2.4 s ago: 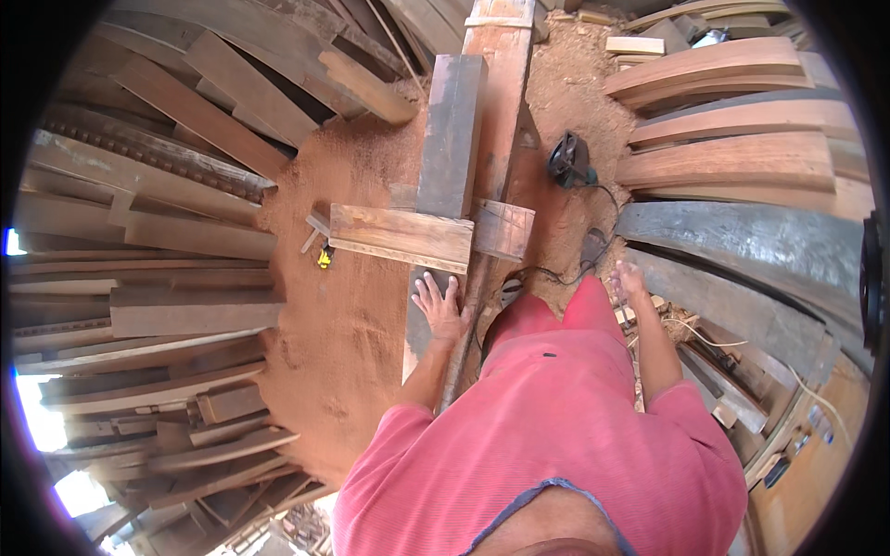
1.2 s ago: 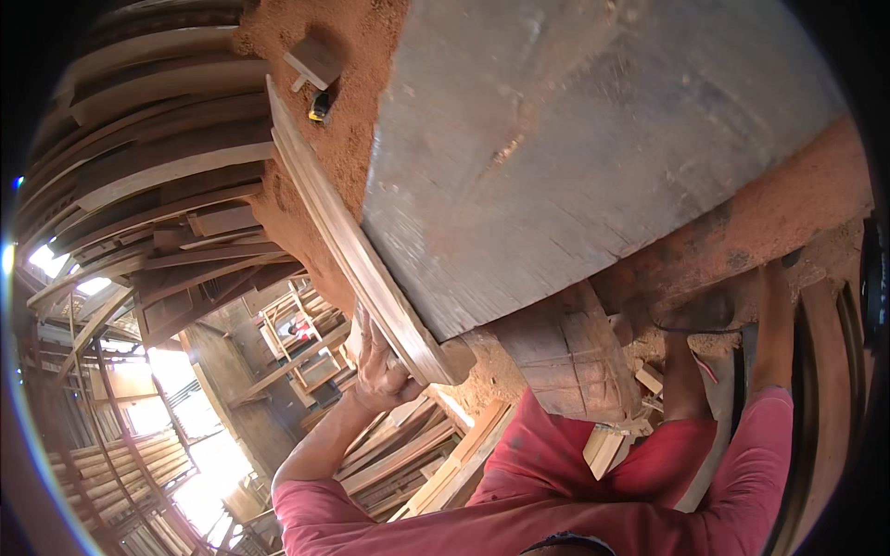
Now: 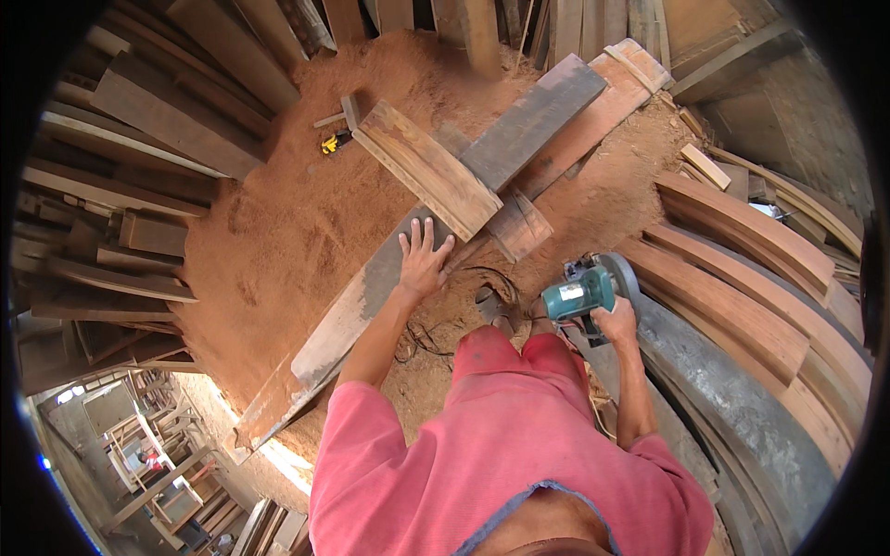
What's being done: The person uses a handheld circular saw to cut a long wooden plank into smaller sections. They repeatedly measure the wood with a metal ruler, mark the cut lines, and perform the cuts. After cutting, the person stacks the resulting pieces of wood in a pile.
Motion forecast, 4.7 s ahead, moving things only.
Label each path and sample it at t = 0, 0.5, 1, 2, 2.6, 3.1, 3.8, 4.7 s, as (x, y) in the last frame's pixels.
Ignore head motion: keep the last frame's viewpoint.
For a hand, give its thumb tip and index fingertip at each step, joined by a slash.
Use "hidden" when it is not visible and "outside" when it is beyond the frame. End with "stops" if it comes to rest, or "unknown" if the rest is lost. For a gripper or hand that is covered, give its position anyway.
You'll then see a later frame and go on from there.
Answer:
teal handheld circular saw: (594, 292) (608, 287) (547, 231) (503, 221) (484, 240) (475, 232) (467, 225) (458, 218)
left hand: (445, 271)/(452, 238) (445, 268)/(455, 235) (449, 269)/(456, 240) (452, 275)/(419, 235) stops
right hand: (599, 311)/(600, 307) (623, 311)/(624, 291) (560, 255)/(561, 247) (531, 248)/(534, 239) (515, 271)/(518, 260) (506, 267)/(505, 256) (497, 260)/(492, 245) (488, 251)/(482, 239)

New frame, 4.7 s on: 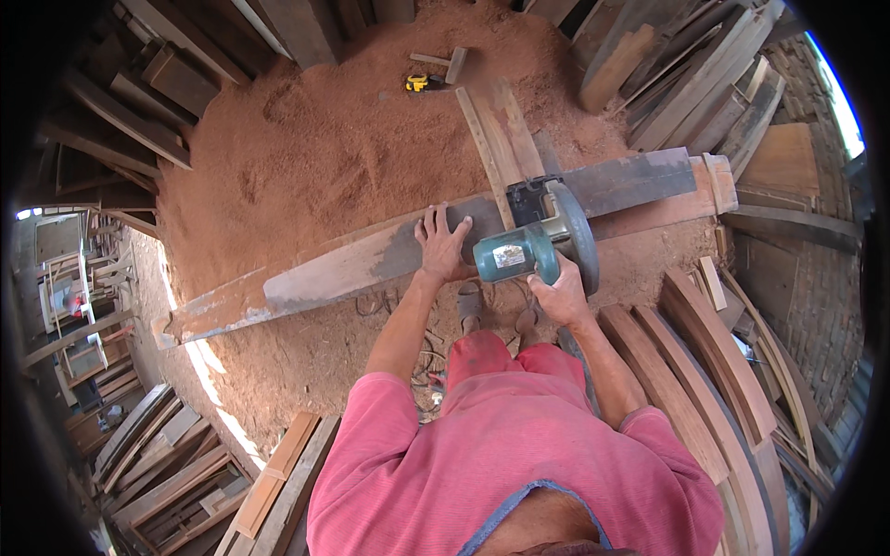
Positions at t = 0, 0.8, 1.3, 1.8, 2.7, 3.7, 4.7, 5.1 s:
teal handheld circular saw: (538, 240) (537, 235) (533, 228) (531, 221) (527, 207) (522, 189) stops
right hand: (534, 276)/(533, 261) (533, 270)/(532, 255) (530, 263)/(529, 246) (528, 255)/(525, 236) (521, 240)/(520, 224) (509, 214)/(511, 199) (502, 206)/(507, 192) (502, 206)/(506, 193)

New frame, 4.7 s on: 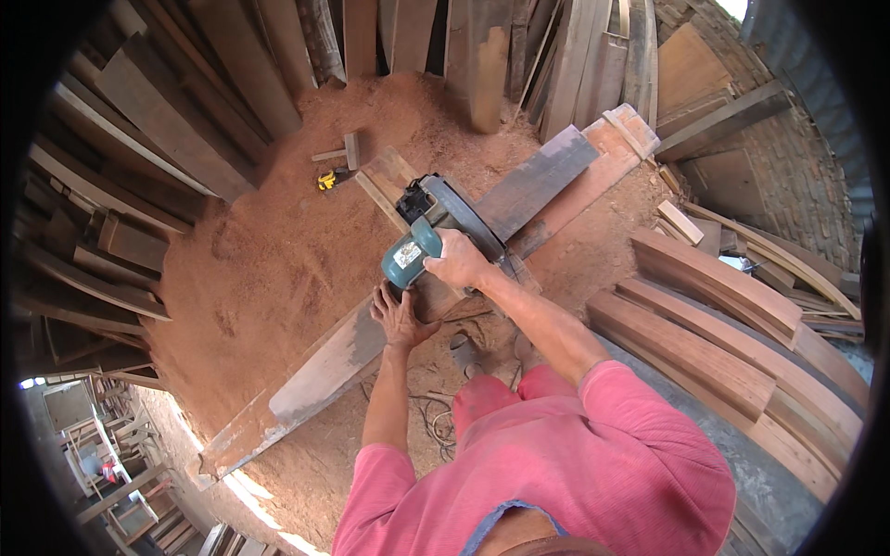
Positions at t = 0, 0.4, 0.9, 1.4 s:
teal handheld circular saw: (434, 234) (432, 236) (488, 266) (613, 306)
right hand: (427, 260)/(428, 245) (427, 259)/(427, 246) (492, 296)/(493, 274) (604, 313)/(610, 303)

